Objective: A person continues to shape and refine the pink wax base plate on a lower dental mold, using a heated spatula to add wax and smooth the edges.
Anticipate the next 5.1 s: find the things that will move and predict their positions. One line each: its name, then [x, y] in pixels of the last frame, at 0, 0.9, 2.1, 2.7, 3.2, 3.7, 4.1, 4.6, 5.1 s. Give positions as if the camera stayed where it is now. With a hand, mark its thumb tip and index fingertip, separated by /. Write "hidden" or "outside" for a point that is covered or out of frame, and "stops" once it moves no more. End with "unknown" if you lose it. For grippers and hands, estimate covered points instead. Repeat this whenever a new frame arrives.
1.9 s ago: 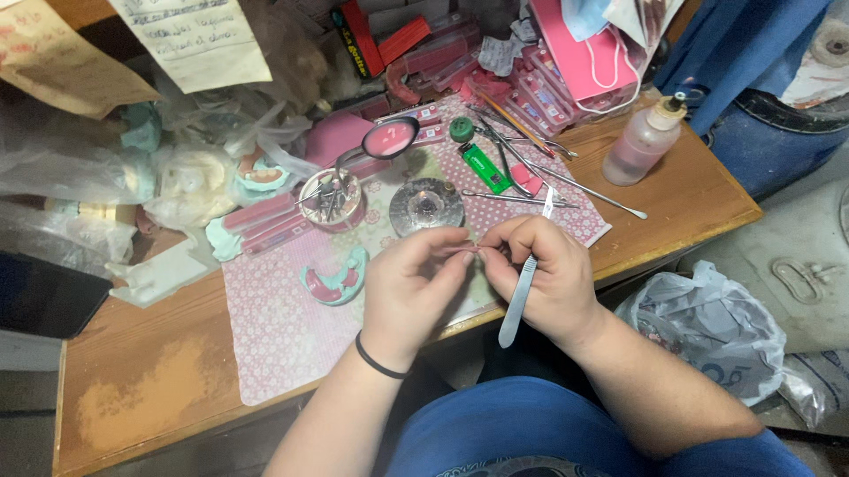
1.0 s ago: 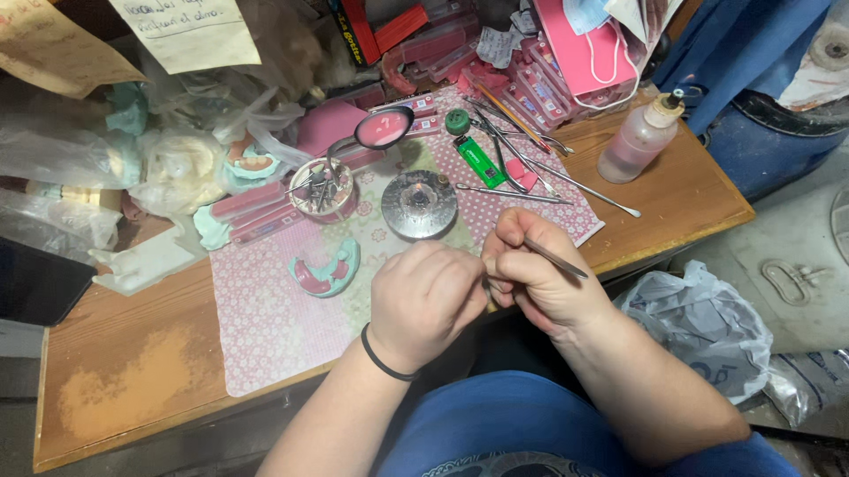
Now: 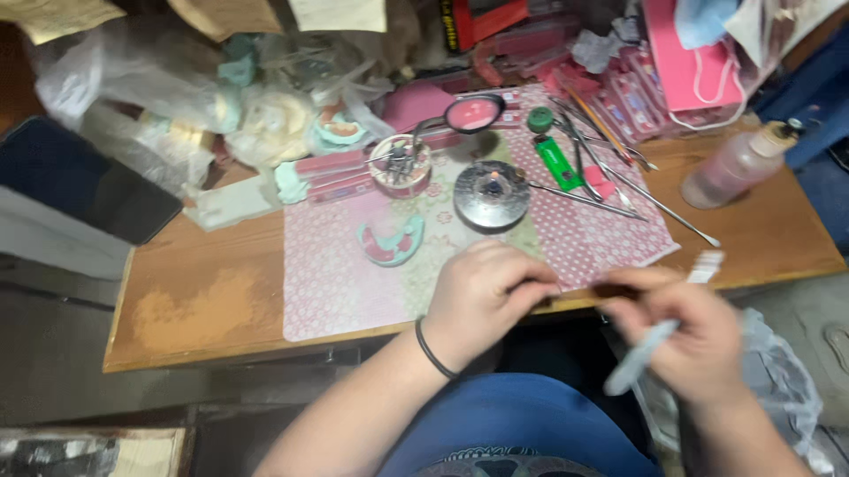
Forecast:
flat-handled metal scalpel: [667, 323] [551, 204] [565, 234] [553, 254] [554, 238] [547, 222] [527, 254] [520, 265] [532, 242]
teal lower dental mold with pink wax: [390, 244] [401, 246] [442, 257] [443, 245] stops
small pink wax strip: [553, 288] [501, 178] [493, 230] [485, 249] [484, 233] [473, 226] [466, 251] stops
left hand: [562, 290]/[552, 281] [415, 273]/[374, 214] [455, 305]/[427, 225] [473, 249]/[467, 255] [462, 244]/[458, 242] [430, 242]/[430, 212] [457, 250]/[453, 248] [461, 255]/[457, 261] [459, 252]/[455, 256]
right hand: [610, 315]/[647, 327] [519, 181]/[555, 186] [508, 231]/[551, 221] [497, 248]/[540, 244] [490, 229]/[534, 227] [486, 220]/[529, 209] [471, 247]/[509, 241] [471, 250]/[511, 251] [480, 243]/[522, 229]

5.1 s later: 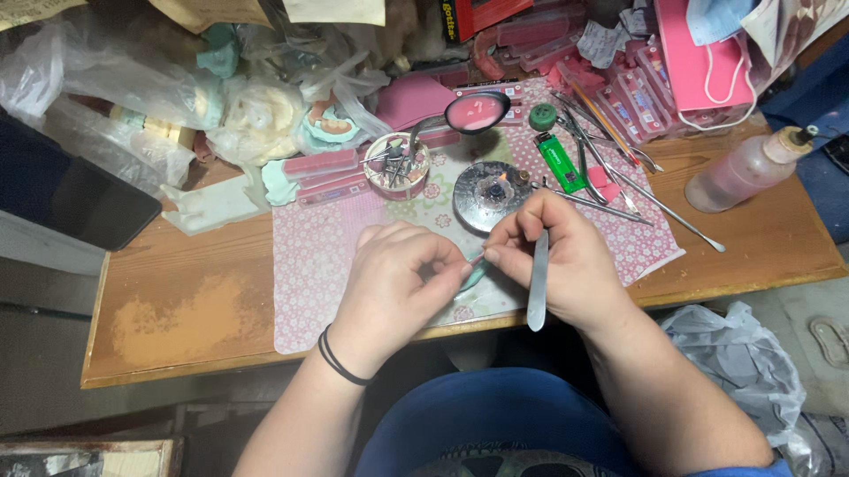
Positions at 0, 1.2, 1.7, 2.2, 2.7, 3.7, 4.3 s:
flat-handled metal scalpel: [541, 252] [504, 288] [508, 290] [576, 273] [642, 248] [628, 305] [623, 301]
small pink wax strip: [478, 260] [451, 275] [457, 274] [513, 255] [573, 253] [584, 250] [582, 250]
left hand: [465, 264]/[461, 267] [438, 277]/[440, 274] [444, 278]/[442, 280] [478, 268]/[470, 261] [557, 272]/[556, 273] [573, 284]/[582, 257] [572, 283]/[581, 255]
right hand: [486, 252]/[531, 239] [467, 275]/[499, 278] [471, 275]/[505, 290] [532, 260]/[567, 261] [593, 232]/[630, 233] [590, 280]/[608, 292] [595, 275]/[615, 290]

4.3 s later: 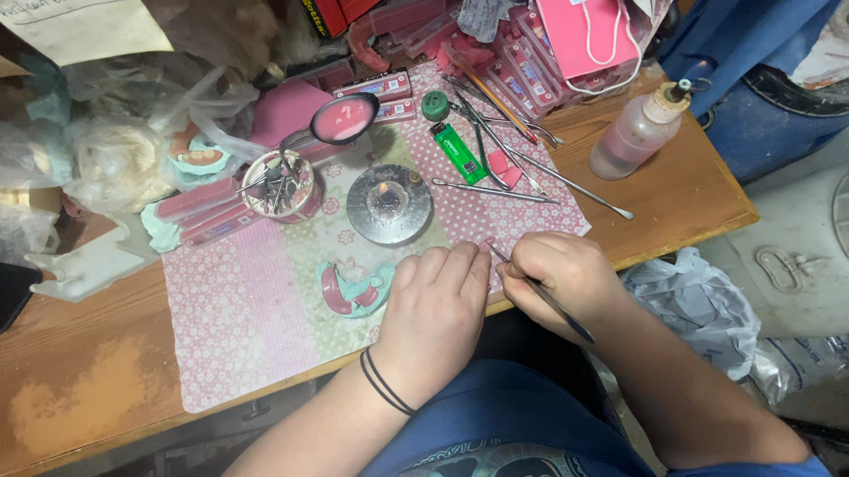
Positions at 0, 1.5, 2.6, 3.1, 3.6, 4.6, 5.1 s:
flat-handled metal scalpel: [539, 289] [528, 277] [617, 294] [810, 317] [584, 307] [518, 246] [589, 243]
small pink wax strip: [486, 245] [489, 257] [538, 289] [544, 275] [489, 278] [377, 206] [475, 259]
left hand: [482, 282]/[484, 251] [488, 290]/[486, 260] [527, 299]/[533, 290] [538, 278]/[538, 261] [503, 300]/[497, 267] [363, 212]/[351, 212] [459, 266]/[454, 273]
right hand: [507, 266]/[529, 279] [506, 249]/[508, 259] [539, 275]/[578, 263] [791, 304]/[807, 295] [508, 292]/[555, 297] [465, 223]/[501, 235] [545, 199]/[529, 194]

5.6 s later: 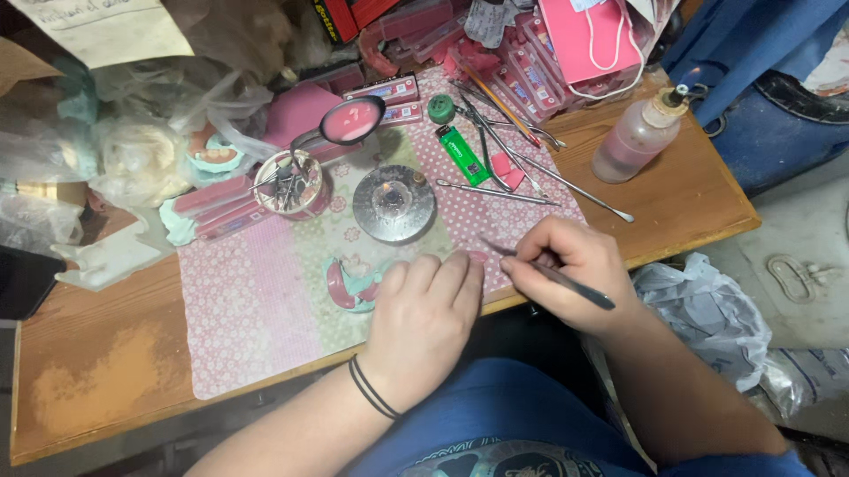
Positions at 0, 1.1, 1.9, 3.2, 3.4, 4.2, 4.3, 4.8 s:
flat-handled metal scalpel: [547, 272] [539, 288] [578, 233] [528, 219] stops
small pink wax strip: [478, 257] [475, 256] hidden [544, 290] [534, 287] [395, 189] [392, 189] [391, 240]
left hand: [472, 284]/[476, 262] [475, 293]/[476, 261] [499, 318]/[485, 282] [543, 294]/[551, 282] [533, 296]/[550, 279] [334, 284]/[305, 261] [378, 325]/[321, 247] [375, 319]/[337, 254]
right hand: [508, 263]/[527, 266] [502, 276]/[534, 286] [631, 360]/[539, 211] [707, 293]/[726, 308] [753, 306]/[752, 279] [418, 190]/[421, 188] [415, 190]/[418, 186] [399, 225]/[396, 225]

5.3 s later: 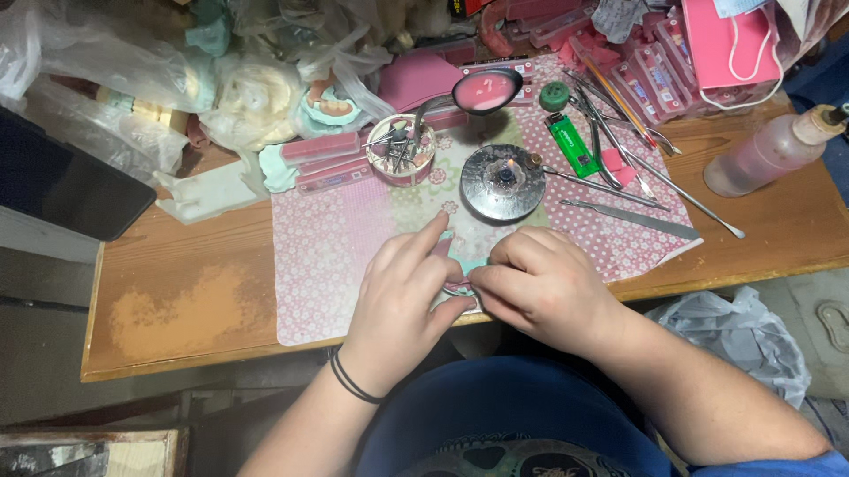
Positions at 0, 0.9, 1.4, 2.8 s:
left hand: [470, 298]/[456, 278] [471, 297]/[456, 283] [453, 294]/[453, 282] [461, 287]/[430, 228]
right hand: [474, 280]/[484, 282] [469, 287]/[477, 288] [477, 285]/[471, 276] [566, 265]/[575, 267]

